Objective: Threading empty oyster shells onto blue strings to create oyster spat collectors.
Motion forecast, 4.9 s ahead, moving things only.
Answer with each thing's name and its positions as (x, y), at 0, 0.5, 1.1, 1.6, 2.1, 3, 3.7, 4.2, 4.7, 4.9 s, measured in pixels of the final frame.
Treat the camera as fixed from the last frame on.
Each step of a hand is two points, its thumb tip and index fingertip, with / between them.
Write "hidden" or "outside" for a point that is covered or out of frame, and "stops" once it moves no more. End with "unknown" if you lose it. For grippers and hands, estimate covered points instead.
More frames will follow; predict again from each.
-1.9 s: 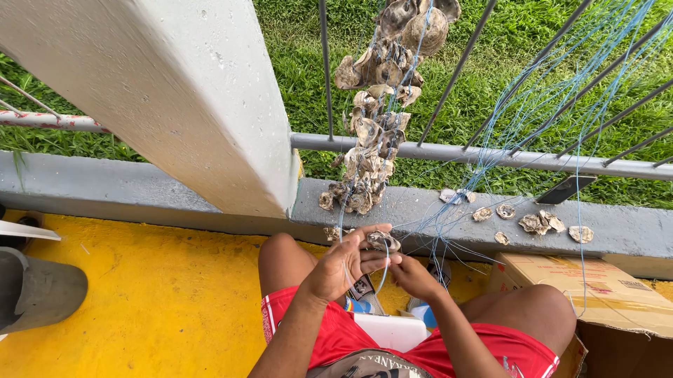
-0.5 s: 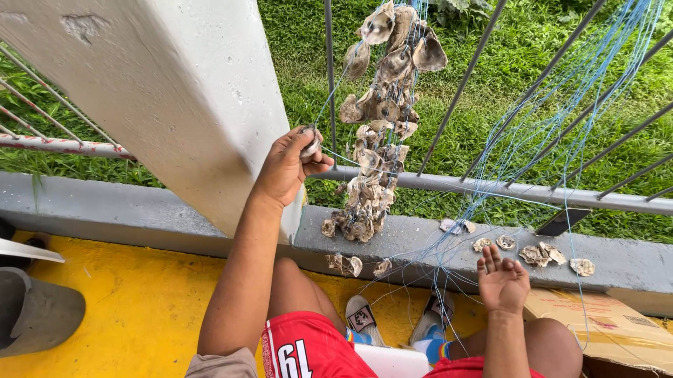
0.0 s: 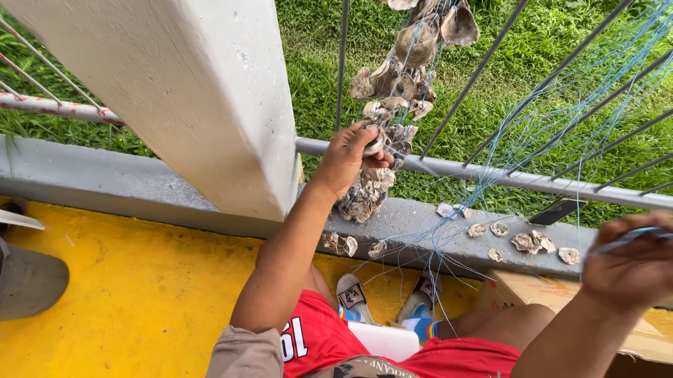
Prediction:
white oyster shell with dark spot: (372, 140) (391, 146) (385, 148) (392, 153) (384, 151) (388, 148) (407, 150) (405, 144) (380, 135) (391, 140)
blue string: (431, 171) (433, 126) (498, 68) (487, 53) (457, 153) (401, 179) (408, 174) (403, 183) (390, 229) (399, 252)
left hand: (373, 128)/(380, 143) (393, 131)/(398, 145) (391, 133)/(405, 139) (401, 138)/(412, 144) (391, 135)/(396, 148) (390, 134)/(395, 146) (408, 146)/(413, 138) (411, 144)/(413, 134) (384, 164)/(387, 156) (379, 176)/(380, 173)
right hand: (668, 238)/(652, 236) (491, 113)/(473, 106) (408, 127)/(404, 113) (422, 128)/(397, 112) (530, 190)/(515, 161) (415, 179)/(409, 160) (407, 182)/(401, 179) (404, 193)/(393, 198) (391, 259)/(387, 266) (411, 291)/(406, 297)

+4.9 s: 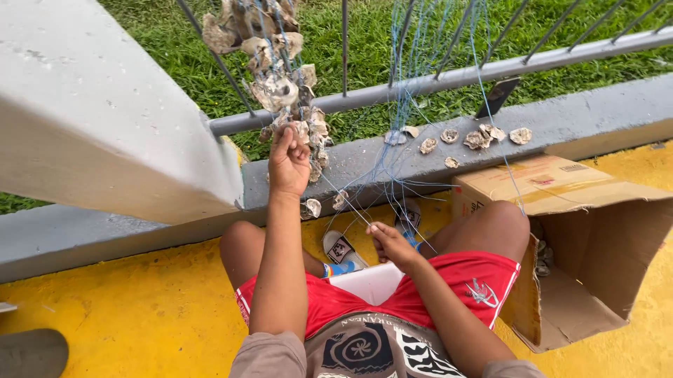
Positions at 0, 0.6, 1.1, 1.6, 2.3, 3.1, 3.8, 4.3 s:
ragged beige oyster shell: (428, 146) (428, 146) (420, 169) (366, 202) (349, 237) (334, 226) (320, 216) (344, 237)
blue string: (345, 200) (349, 205) (341, 208) (380, 213) (386, 209) (359, 221) (366, 203) (372, 195)
left hand: (289, 135)/(291, 132) (328, 220)/(329, 218) (325, 209)/(326, 208) (370, 201)/(367, 195) (353, 233)/(351, 224) (348, 229)/(348, 216) (329, 221)/(328, 212) (335, 256)/(336, 249)
right hand: (374, 229)/(371, 237) (427, 154)/(428, 165) (419, 177)/(421, 184) (379, 213)/(384, 213) (443, 160)/(442, 153) (375, 223)/(369, 218) (433, 168)/(422, 165) (462, 137)/(472, 139)

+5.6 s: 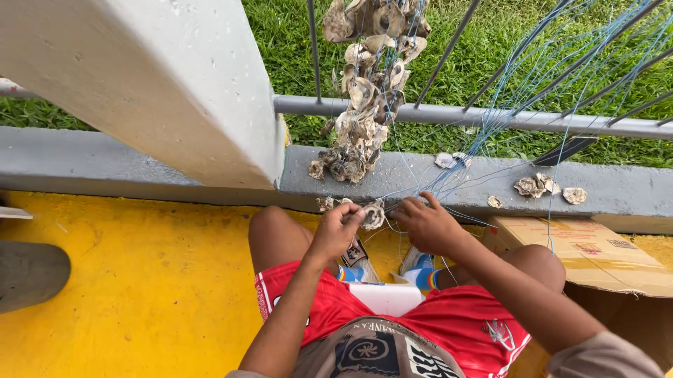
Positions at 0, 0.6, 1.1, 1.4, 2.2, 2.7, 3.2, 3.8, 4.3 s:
ragged beige oyster shell: (367, 216) (357, 221) (372, 222) (379, 221) (387, 224) (399, 242) (401, 241) (388, 163) (394, 164)
small round oyster shell: (374, 215) (362, 214) (379, 217) (386, 218) (394, 225) (405, 243) (406, 241) (394, 165) (400, 166)
blue string: (391, 210) (388, 237) (401, 238) (415, 231) (404, 230) (386, 241) (409, 212) (471, 236) (479, 238)
left hand: (363, 213)/(366, 217) (357, 210)/(366, 210) (373, 214)/(384, 212) (380, 215)/(390, 212) (383, 224)/(388, 223) (402, 235)/(401, 238) (406, 236)/(401, 235) (386, 161)/(385, 150) (390, 159)/(393, 147)
right hand: (408, 232)/(395, 212) (410, 254)/(409, 256) (420, 256)/(434, 264) (437, 247)/(448, 255) (415, 243)/(411, 236) (416, 244)/(409, 229) (434, 265)/(426, 257) (597, 329)/(573, 314) (567, 309)/(551, 280)

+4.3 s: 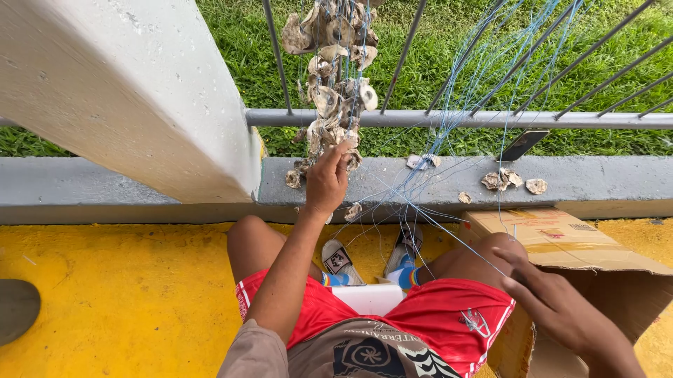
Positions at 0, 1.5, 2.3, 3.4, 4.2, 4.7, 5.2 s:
ragged beige oyster shell: (350, 159) (346, 197) (342, 185) (340, 193) (350, 192) (348, 190) (356, 189)
small round oyster shell: (353, 159) (349, 196) (344, 183) (343, 191) (352, 190) (350, 189) (357, 188)
blue string: (431, 220) (400, 200) (353, 233) (374, 157) (363, 224) (357, 212) (362, 213)
left hand: (346, 153)/(347, 142) (346, 189)/(354, 177) (341, 183)/(345, 173) (338, 187)/(342, 177) (349, 185)/(353, 173) stops
right hand: (513, 279)/(500, 255) (349, 174)/(350, 155) (383, 201)/(380, 198) (382, 139)/(379, 130) (365, 174)/(364, 152) (359, 233)/(353, 228) (367, 223)/(366, 231)

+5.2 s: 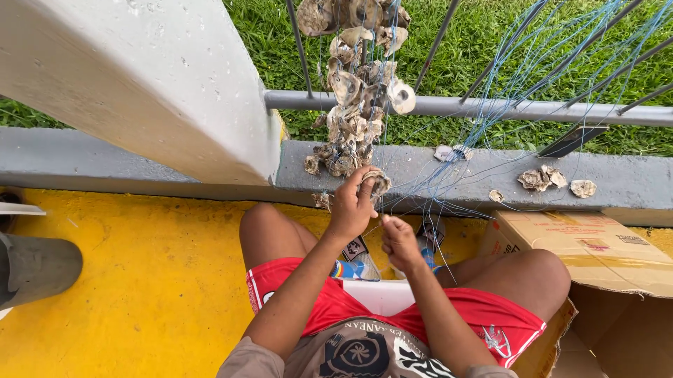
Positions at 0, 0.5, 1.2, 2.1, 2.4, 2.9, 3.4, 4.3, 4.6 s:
ragged beige oyster shell: (375, 183) (372, 169) (375, 177) (374, 181) (361, 171) (345, 161) (355, 176) (359, 168) (357, 173)
small round oyster shell: (377, 182) (375, 168) (377, 174) (376, 179) (363, 170) (347, 159) (352, 173) stops
blue string: (382, 206) (379, 197) (385, 207) (389, 207) (374, 162) (355, 216) (344, 215) (378, 189) (374, 190)
left hand: (371, 176)/(376, 167) (369, 167)/(367, 158) (379, 182)/(383, 170) (376, 186)/(375, 173) (362, 175)/(364, 160) (350, 163)/(355, 157) (352, 172)/(361, 169) (359, 165)/(364, 161) (362, 170)/(365, 166)
right hand: (387, 215)/(385, 224) (380, 212)/(377, 220) (386, 224)/(385, 225) (382, 161)/(382, 157) (376, 157)/(378, 155) (366, 173)/(362, 165) (373, 174)/(359, 177) (377, 165)/(389, 167) (376, 169)/(376, 165)

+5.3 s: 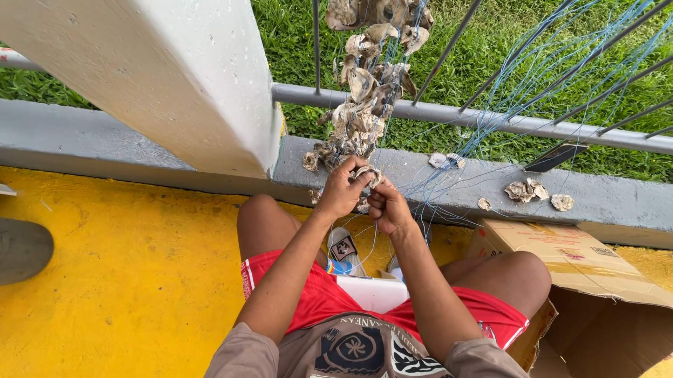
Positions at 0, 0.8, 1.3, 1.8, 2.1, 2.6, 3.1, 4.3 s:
ragged beige oyster shell: (367, 177) (367, 174) (361, 178) (361, 170) (365, 157) (363, 148) (368, 148) (365, 163)
small round oyster shell: (367, 174) (367, 171) (360, 175) (360, 168) (364, 154) (363, 145) (366, 145) (362, 160)
blue string: (375, 226) (388, 211) (386, 194) (383, 199) (385, 200) (389, 200) (388, 139) (392, 207)
left hand: (373, 173)/(368, 169) (373, 173)/(373, 170) (367, 177)/(367, 172) (366, 169)/(364, 161) (372, 156)/(371, 147) (370, 148)/(366, 141) (371, 146)/(374, 141) (365, 160)/(369, 156)
right hand: (376, 181)/(377, 179) (384, 180)/(379, 178) (380, 177)/(377, 160) (372, 170)/(366, 163) (382, 156)/(384, 155) (376, 149)/(377, 140) (383, 139)/(384, 135) (380, 147)/(367, 144)

